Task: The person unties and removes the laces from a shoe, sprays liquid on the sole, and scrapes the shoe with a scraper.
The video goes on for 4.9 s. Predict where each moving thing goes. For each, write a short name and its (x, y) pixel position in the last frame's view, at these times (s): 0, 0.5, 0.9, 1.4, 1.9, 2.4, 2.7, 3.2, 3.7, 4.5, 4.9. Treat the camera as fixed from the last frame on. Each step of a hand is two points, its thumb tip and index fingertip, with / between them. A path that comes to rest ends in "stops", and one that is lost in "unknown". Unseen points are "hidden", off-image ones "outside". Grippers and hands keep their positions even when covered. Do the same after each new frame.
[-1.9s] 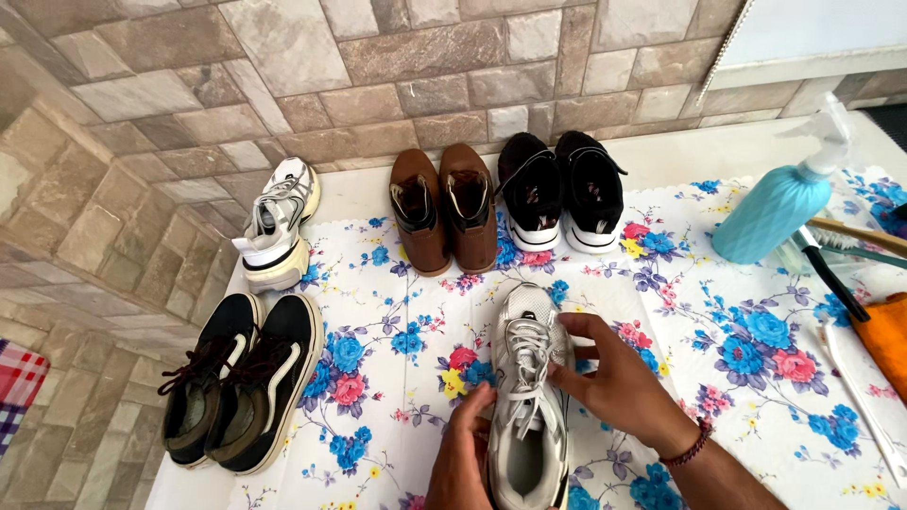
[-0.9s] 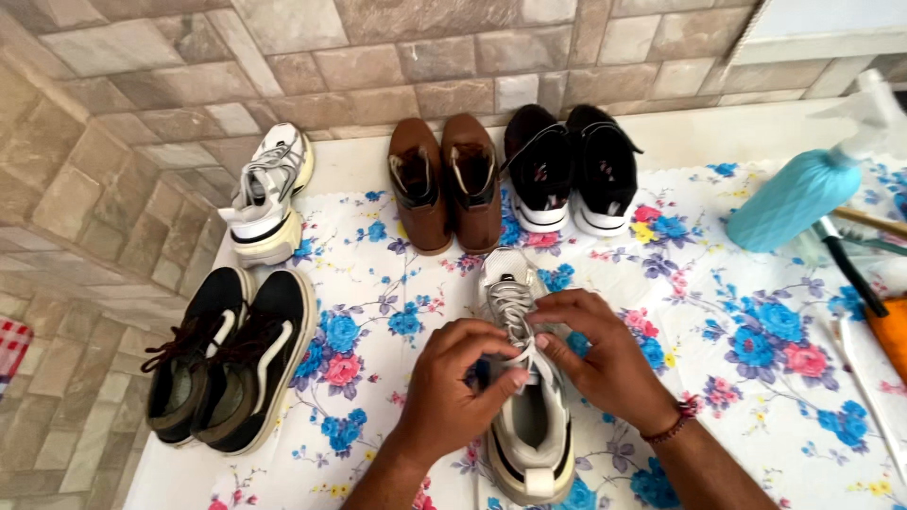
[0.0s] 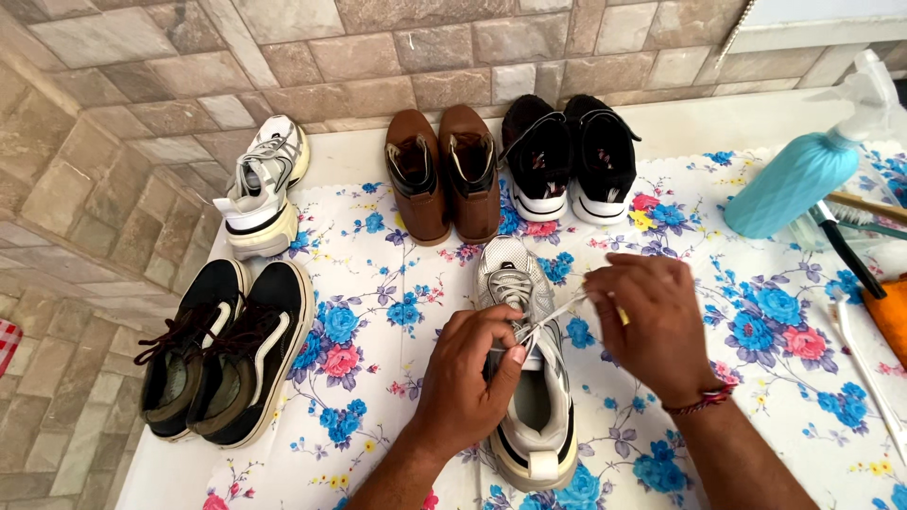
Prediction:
white shoelace: (527, 312) (541, 311) (517, 303) (540, 318) (535, 315) (542, 318) (533, 317) (504, 320) (525, 321) stops
left hand: (518, 350)/(514, 347) (519, 351)/(522, 327) (532, 349)/(525, 328) (525, 345)/(525, 336) (527, 345)/(524, 336) (524, 346)/(523, 338) (527, 347)/(526, 340) (321, 297)/(332, 285) (532, 369)/(505, 304) (506, 360)/(504, 307) (485, 358)/(476, 302)
right hand: (592, 293)/(586, 293) (633, 266)/(626, 274) (539, 328)/(528, 308) (860, 217)/(837, 227) (607, 299)/(608, 289) (680, 237)/(672, 234) (623, 291)/(638, 279) (539, 364)/(537, 319) (595, 343)/(574, 335) (539, 353)/(541, 327) (563, 356)/(564, 322)

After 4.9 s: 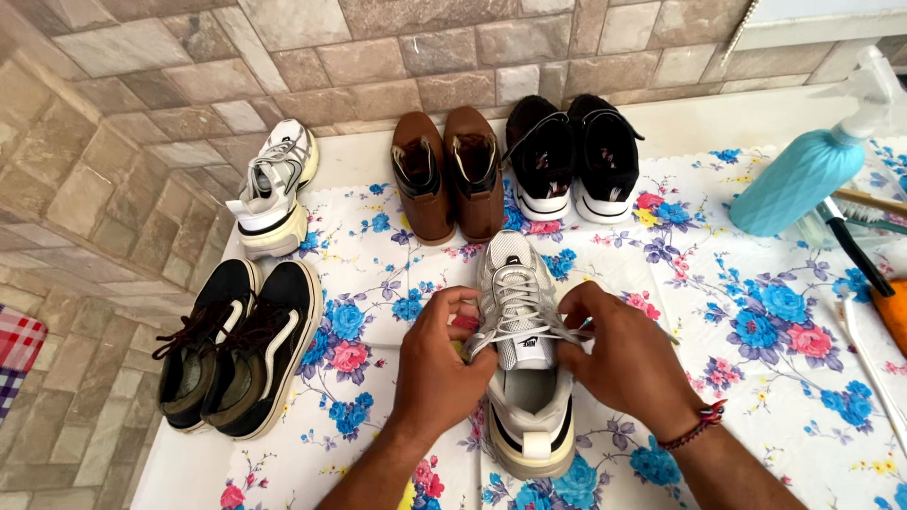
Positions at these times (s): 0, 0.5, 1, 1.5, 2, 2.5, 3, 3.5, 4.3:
white shoelace: (520, 315) (521, 315) (502, 306) (504, 309) (520, 310) (513, 305) (527, 309) (517, 307) (531, 307)
left hand: (487, 350)/(478, 297) (483, 352)/(475, 302) (501, 350)/(487, 310) (503, 350)/(489, 314) (497, 361)/(493, 313) (504, 356)/(493, 310) (499, 359)/(493, 312) (504, 357)/(488, 326) (495, 350)/(492, 325)
right hand: (565, 350)/(566, 316) (572, 347)/(570, 328) (515, 345)/(510, 335) (505, 347)/(509, 341) (565, 304)/(561, 314) (538, 330)/(523, 298) (583, 294)/(576, 299) (542, 330)/(538, 303) (607, 284)/(605, 287)

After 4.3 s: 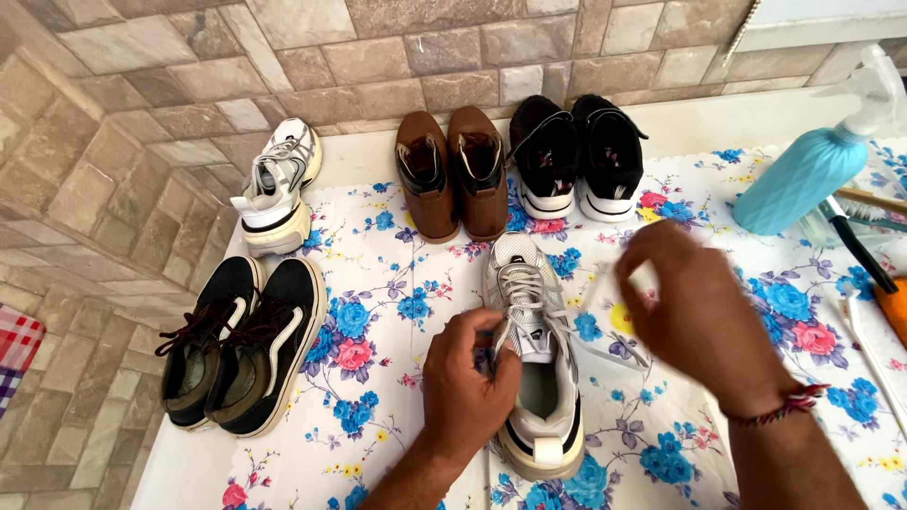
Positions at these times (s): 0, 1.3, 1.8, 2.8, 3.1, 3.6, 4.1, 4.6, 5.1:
white shoelace: (537, 305) (529, 302) (529, 298) (525, 302) (525, 302) (520, 292) (518, 292) (528, 297) (515, 298)
left hand: (502, 347)/(499, 321) (539, 325)/(530, 288) (514, 332)/(514, 333) (492, 415)/(458, 360) (478, 363)/(475, 338) (514, 346)/(512, 292) (513, 347)/(505, 290) stops
right hand: (614, 280)/(612, 283) (559, 348)/(555, 326) (563, 339)/(565, 317) (556, 364)/(574, 360) (563, 326)/(577, 325) (546, 291)/(537, 293) (519, 309)/(521, 308) (583, 250)/(584, 252) (523, 311)/(512, 316)

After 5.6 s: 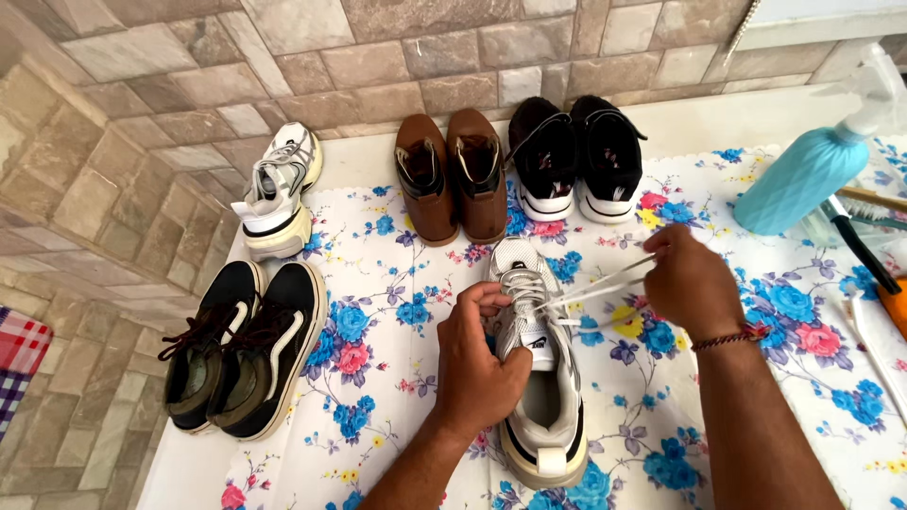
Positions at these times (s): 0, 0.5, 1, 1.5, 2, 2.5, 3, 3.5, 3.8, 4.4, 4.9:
white shoelace: (544, 299) (527, 288) (533, 290) (536, 297) (524, 299) (526, 297) (519, 291) (532, 297) (537, 287) (530, 293) (522, 287)
left hand: (512, 352)/(502, 292) (523, 335)/(533, 304) (536, 317)/(534, 314) (541, 320)/(542, 311) (495, 288)/(518, 281) (533, 321)/(529, 304) (481, 271)/(488, 267) (535, 316)/(546, 290) (521, 298)/(526, 301) (535, 289)/(534, 278) (493, 282)/(496, 284)
right hand: (665, 260)/(649, 246) (539, 325)/(562, 304) (551, 346)/(559, 311) (557, 350)/(558, 309) (563, 348)/(554, 307) (535, 326)/(543, 307) (553, 337)/(554, 303) (551, 336)/(555, 301) (555, 339)/(556, 302) (550, 343)/(555, 305) (560, 341)/(562, 302)

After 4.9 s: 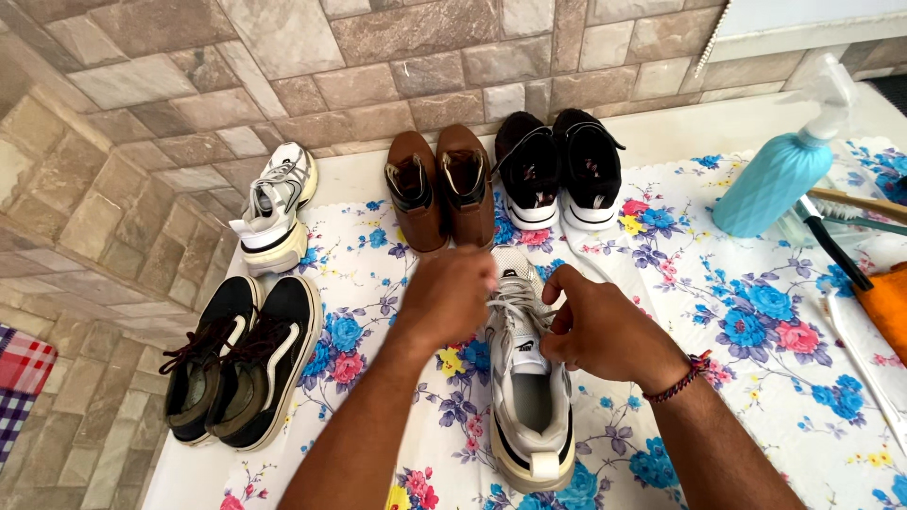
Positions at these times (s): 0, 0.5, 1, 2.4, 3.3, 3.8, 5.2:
white shoelace: (510, 297) (507, 301) (506, 303) (495, 325) (500, 322) (527, 300) (508, 303)
left hand: (482, 293)/(485, 296) (513, 337)/(492, 310) (500, 338)/(488, 311) (519, 349)/(512, 322) (507, 350)/(497, 302) (503, 355)/(501, 305) (505, 347)/(507, 307)
right hand: (546, 348)/(548, 311) (525, 336)/(521, 316) (511, 330)/(515, 334) (455, 389)/(430, 399) (524, 314)/(517, 319) (562, 240)/(557, 254) (518, 310)/(508, 303)

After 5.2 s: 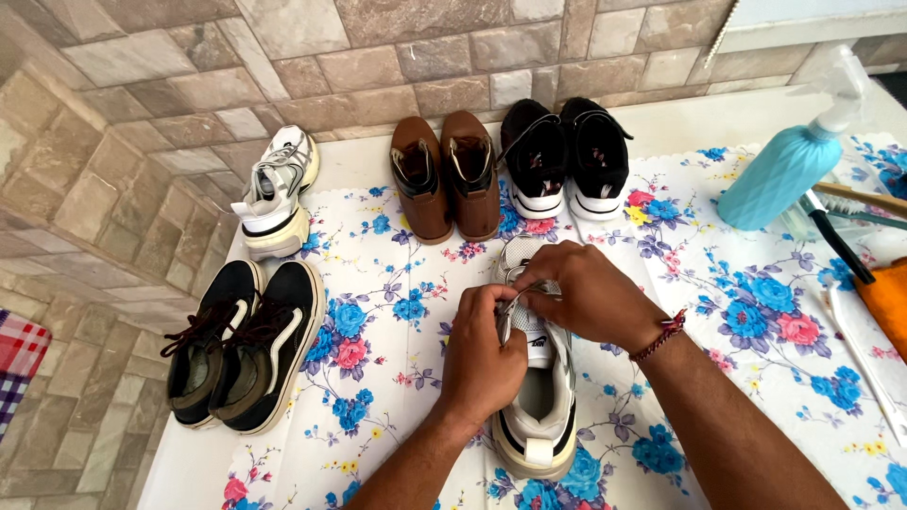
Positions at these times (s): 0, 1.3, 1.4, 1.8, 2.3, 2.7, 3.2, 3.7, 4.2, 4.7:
left hand: (511, 333)/(513, 293) (519, 281)/(527, 279) (511, 278)/(517, 274) (509, 279)/(511, 277) (521, 283)/(526, 287) (484, 235)/(491, 240) (527, 285)/(515, 286) (448, 211)/(457, 216) (527, 295)/(524, 300) (423, 211)/(426, 204)
right hand: (525, 297)/(515, 289) (529, 332)/(545, 290) (525, 332)/(541, 292) (521, 331)/(537, 297) (526, 328)/(544, 312) (521, 333)/(544, 303) (527, 330)/(544, 332) (527, 336)/(547, 314) (527, 333)/(550, 328) (527, 334)/(545, 324)

